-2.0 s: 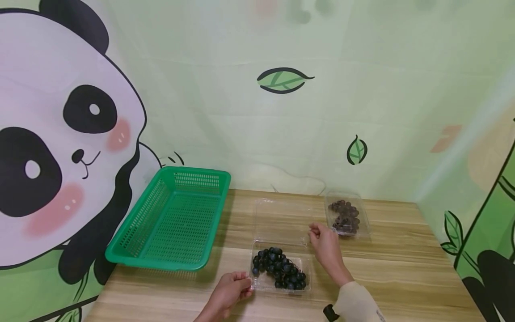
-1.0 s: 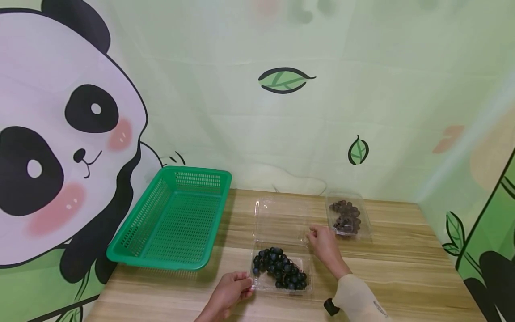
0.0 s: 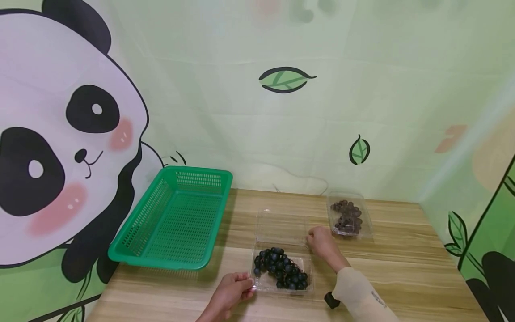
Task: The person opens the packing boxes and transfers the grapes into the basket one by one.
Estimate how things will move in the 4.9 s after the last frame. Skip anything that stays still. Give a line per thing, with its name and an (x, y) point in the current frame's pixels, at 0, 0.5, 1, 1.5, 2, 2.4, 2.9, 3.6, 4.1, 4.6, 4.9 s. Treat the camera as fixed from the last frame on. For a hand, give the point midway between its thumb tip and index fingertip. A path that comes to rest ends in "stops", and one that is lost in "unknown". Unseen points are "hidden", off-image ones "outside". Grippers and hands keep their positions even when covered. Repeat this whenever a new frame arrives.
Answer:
right hand: (304, 231) (303, 232) (304, 232) (303, 230) (303, 234) (301, 237) (302, 241) (303, 253) (304, 256) stops

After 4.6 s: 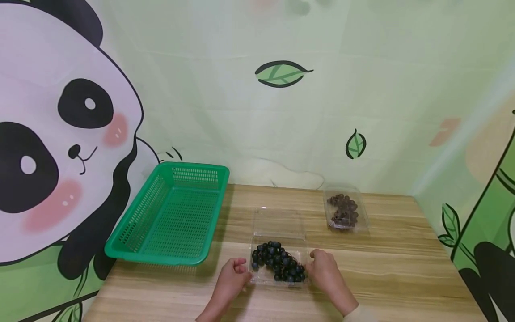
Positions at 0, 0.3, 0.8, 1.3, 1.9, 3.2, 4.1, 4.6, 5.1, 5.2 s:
left hand: (247, 259) (247, 257) (253, 253) (267, 245) (288, 241) (293, 257) (294, 257) (294, 255) (292, 250) (292, 250)

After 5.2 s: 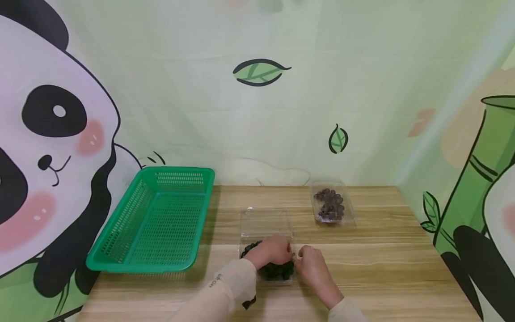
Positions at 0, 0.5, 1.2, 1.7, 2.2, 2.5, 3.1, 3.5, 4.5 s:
bunch of black grapes: (267, 262) (269, 264) (270, 264) (270, 259) (268, 253) (267, 250) (267, 244) (271, 239) (269, 223)
left hand: (280, 248) (285, 248) (283, 248) (278, 239) (272, 231) (271, 228) (268, 220) (268, 215) (268, 198)

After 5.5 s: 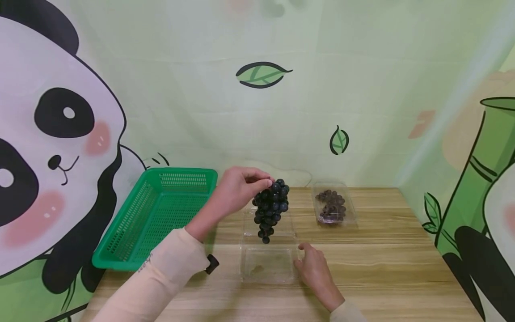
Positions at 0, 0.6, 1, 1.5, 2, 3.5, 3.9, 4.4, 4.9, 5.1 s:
bunch of black grapes: (270, 207) (270, 206) (265, 206) (254, 206) (244, 207) (201, 205) (186, 204) (171, 204) (160, 203) (156, 202)
left hand: (269, 181) (269, 179) (265, 180) (254, 180) (243, 180) (197, 178) (181, 177) (165, 177) (155, 176) (149, 175)

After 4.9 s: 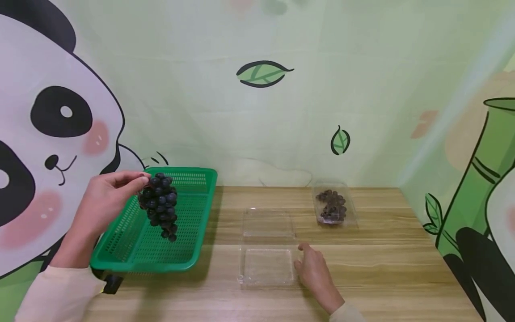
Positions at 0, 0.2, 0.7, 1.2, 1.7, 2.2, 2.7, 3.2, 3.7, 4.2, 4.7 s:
bunch of black grapes: (159, 204) (155, 203) (141, 208) (129, 211) (126, 213) (130, 209) (133, 201) (141, 191) (151, 184) (154, 183) (156, 184)
left hand: (154, 176) (148, 176) (135, 180) (124, 183) (120, 185) (125, 181) (128, 175) (138, 168) (147, 162) (149, 162) (151, 164)

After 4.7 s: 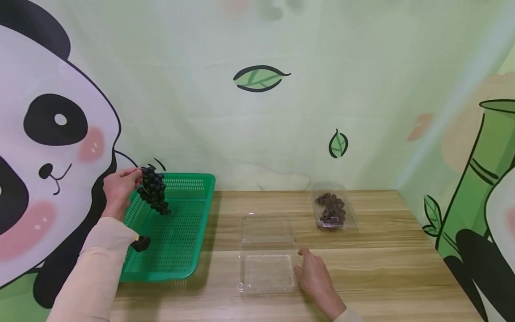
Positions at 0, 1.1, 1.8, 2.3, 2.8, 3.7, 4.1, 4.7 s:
bunch of black grapes: (153, 190) (158, 188) (160, 197) (159, 204) (158, 208) (157, 215) (158, 218) (160, 222)
left hand: (148, 169) (152, 174) (155, 186) (153, 194) (148, 203) (147, 220) unknown

